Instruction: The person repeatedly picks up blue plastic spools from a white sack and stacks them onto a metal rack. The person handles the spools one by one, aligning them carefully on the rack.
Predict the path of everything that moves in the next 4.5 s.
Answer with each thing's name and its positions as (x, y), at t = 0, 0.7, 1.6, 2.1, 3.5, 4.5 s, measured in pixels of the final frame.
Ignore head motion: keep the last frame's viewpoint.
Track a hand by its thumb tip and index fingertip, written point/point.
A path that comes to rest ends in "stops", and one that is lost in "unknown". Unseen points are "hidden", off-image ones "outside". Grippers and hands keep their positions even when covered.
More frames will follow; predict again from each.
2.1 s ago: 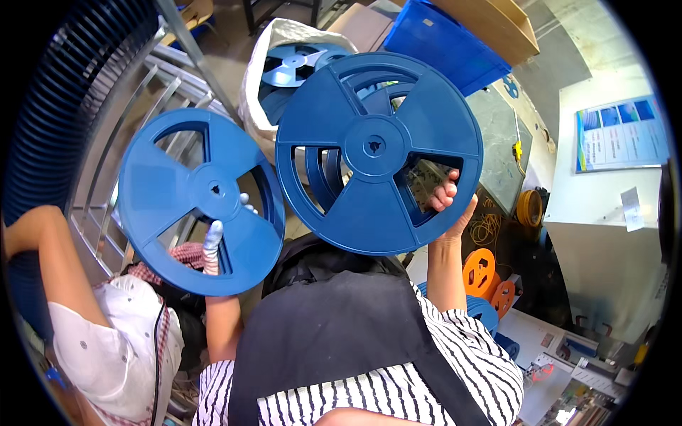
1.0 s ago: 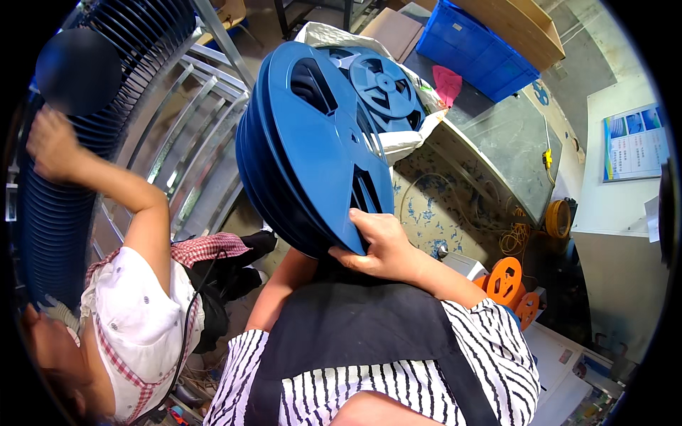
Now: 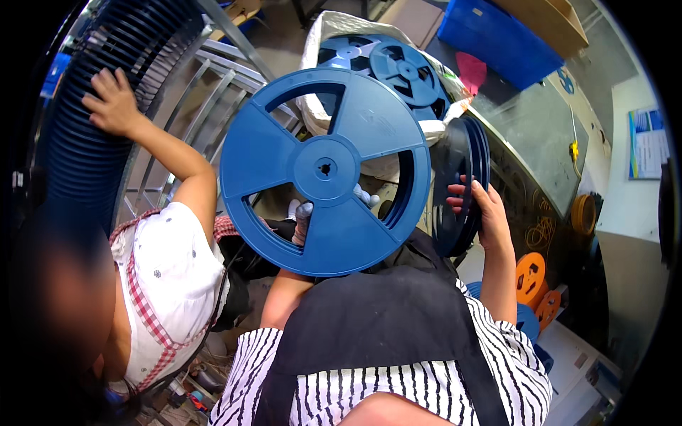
small stack of blue spools: (324, 171) (324, 159) (235, 134) (208, 104) (195, 66) hidden
blue plastic spools: (461, 185) (462, 167) (392, 103) (364, 92) (363, 98) (373, 68)
left hand: (313, 203)/(355, 184) (307, 184)/(356, 167) (241, 139)/(236, 135) (192, 94)/(194, 96) (185, 87)/(188, 93) (212, 102)/(212, 102)
right hand: (476, 179)/(465, 179) (499, 172)/(484, 171) (439, 112)/(428, 117) (401, 92)/(396, 109) (396, 91)/(392, 103) (447, 84)/(426, 76)

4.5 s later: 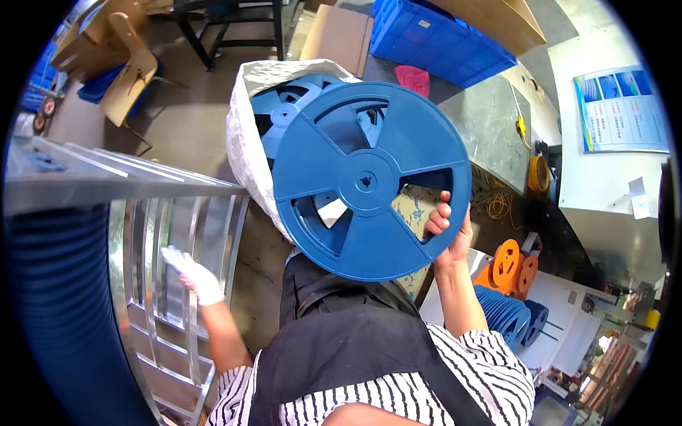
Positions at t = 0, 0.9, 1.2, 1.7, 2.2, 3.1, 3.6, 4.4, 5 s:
blue plastic spools: (371, 181) (349, 227) (350, 286) (402, 238) (398, 211) (362, 212) (278, 292) (295, 289) (284, 290)
blue plastic spool: (371, 181) (345, 228) (283, 279) (241, 322) (235, 313) (218, 330) (253, 287) (297, 292) (286, 292)
left hand: (167, 259)/(162, 248) (309, 299)/(272, 282) (317, 301)/(281, 259) (241, 351)/(269, 303) (230, 344)/(258, 290) (242, 349)/(246, 298) (309, 299)/(309, 261) (287, 321)/(323, 273) (277, 312)/(300, 270)
right hand: (470, 202)/(445, 193) (454, 209)/(422, 209) (411, 328)/(370, 288) (467, 255)/(437, 240) (480, 236)/(459, 229) (456, 221)/(431, 220) (333, 357)/(320, 325) (447, 243)/(437, 236) (422, 227)/(411, 223)

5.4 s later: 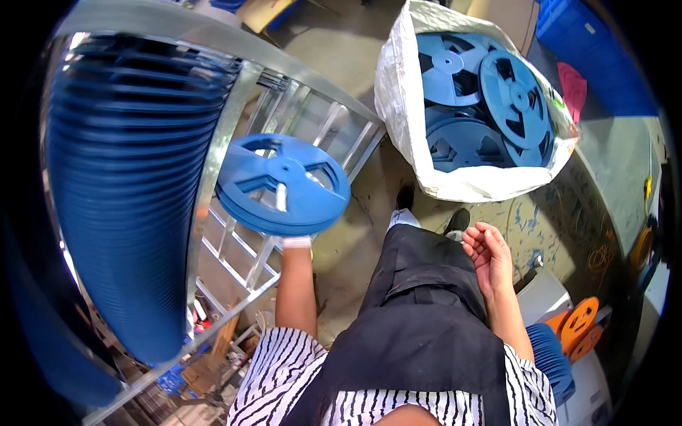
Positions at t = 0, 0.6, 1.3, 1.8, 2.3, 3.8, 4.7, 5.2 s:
thick stack of blue spools: (550, 362) (550, 362) (550, 362) (550, 362) (550, 362) (544, 373) (546, 378) (549, 376)
left hand: (278, 187)/(302, 174) (241, 80)/(255, 75) (248, 72)/(257, 71) (347, 81)/(343, 73) (461, 226)/(462, 210) (453, 255)/(455, 237) (426, 245)/(427, 230) (431, 260)/(431, 244)
right hand: (489, 229)/(479, 225) (452, 243)/(443, 240) (460, 249)/(452, 245) (468, 252)/(461, 247) (542, 360)/(549, 373) (515, 361)/(526, 363) (539, 353)/(545, 358) (543, 348)/(544, 347)

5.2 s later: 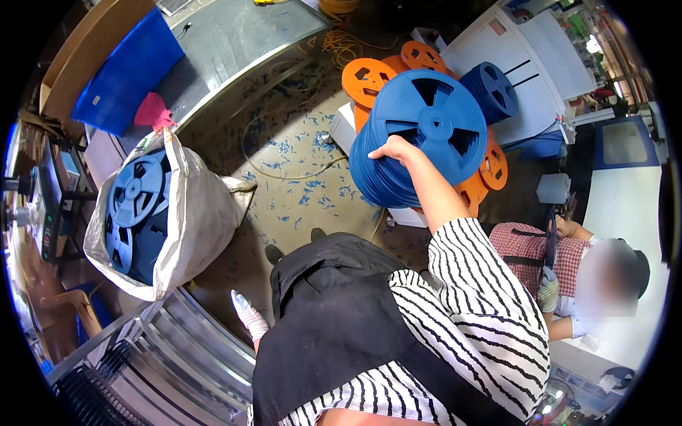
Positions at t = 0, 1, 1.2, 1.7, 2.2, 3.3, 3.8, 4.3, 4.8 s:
thick stack of blue spools: (426, 130) (429, 136) (436, 136) (470, 136) (353, 176) (249, 315) (232, 332) (243, 305) (234, 322)
left hand: (239, 297)/(233, 291) (241, 301)/(235, 296) (240, 299)/(235, 293) (252, 272)/(246, 265) (248, 267)/(243, 261) (243, 342)/(203, 323) (221, 343)/(191, 332) (230, 388)/(219, 384) (240, 351)/(217, 334)
right hand: (369, 156)/(381, 147) (372, 172)/(384, 168) (381, 176)/(395, 171) (416, 167)/(420, 152) (441, 169)/(395, 148) (299, 344)/(275, 337) (277, 375)/(254, 361) (287, 354)/(264, 342) (256, 382)/(241, 359)

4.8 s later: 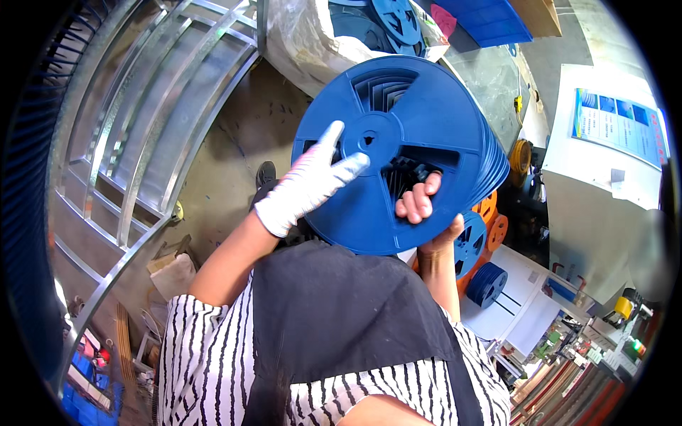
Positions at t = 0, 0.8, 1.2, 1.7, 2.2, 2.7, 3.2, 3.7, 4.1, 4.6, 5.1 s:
thick stack of blue spools: (394, 155) (400, 157) (400, 168) (404, 177) (408, 163) (406, 157) (395, 152) (403, 164) (422, 166) (414, 162) (408, 165)
small stack of blue spools: (384, 152) (226, 122) (234, 125) (208, 129) (232, 110) (259, 109) (237, 99) (223, 134) (352, 146) (259, 104) (237, 116)
left hand: (363, 165)/(337, 125) (199, 148)/(254, 118) (206, 142)/(261, 116) (183, 161)/(244, 119) (283, 152)/(302, 100) (321, 151)/(336, 99) (298, 142)/(301, 91) (235, 156)/(233, 135) (337, 172)/(312, 114) (271, 143)/(305, 119) (212, 152)/(269, 121)
right hand: (460, 217)/(430, 186) (449, 209)/(432, 173) (455, 229)/(439, 193) (464, 255)/(449, 228) (402, 211)/(397, 171) (329, 203)/(336, 158) (369, 202)/(359, 164) (462, 235)/(447, 211) (451, 230)/(431, 202) (431, 213)/(414, 186) (443, 218)/(429, 196)

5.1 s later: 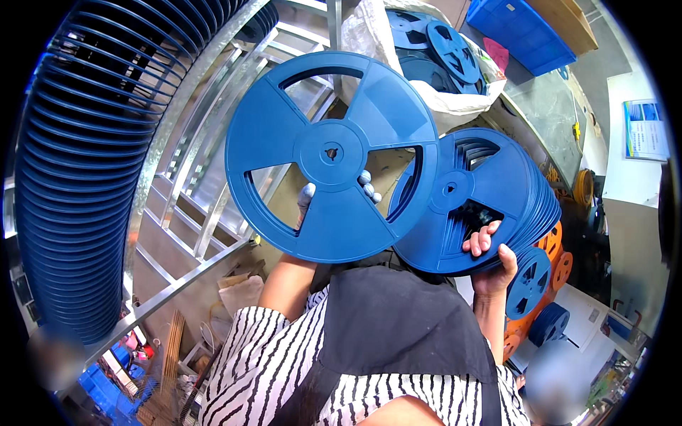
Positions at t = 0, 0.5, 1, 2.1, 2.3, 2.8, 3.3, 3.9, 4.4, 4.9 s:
thick stack of blue spools: (474, 200) (471, 204) (465, 202) (471, 180) (460, 175) (450, 179) (465, 149) (450, 128) (452, 136) (449, 147)
small stack of blue spools: (331, 155) (335, 153) (304, 156) (414, 173) (396, 169) (319, 148) (329, 137) (266, 122) (237, 67) (231, 25)
left hand: (311, 184)/(357, 161) (319, 175)/(364, 151) (277, 182)/(317, 157) (422, 210)/(416, 166) (395, 196)/(406, 186) (306, 170)/(346, 158) (312, 158)/(351, 140) (258, 130)/(280, 123) (223, 49)/(231, 53) (218, 4)/(228, 5)
right hand: (504, 246)/(492, 228) (512, 255)/(501, 238) (516, 271)/(500, 261) (437, 231)/(425, 212) (425, 227)/(414, 200) (469, 210)/(455, 197) (498, 178)/(480, 171) (488, 148)/(472, 151) (483, 159)/(466, 165) (481, 169)/(464, 176)

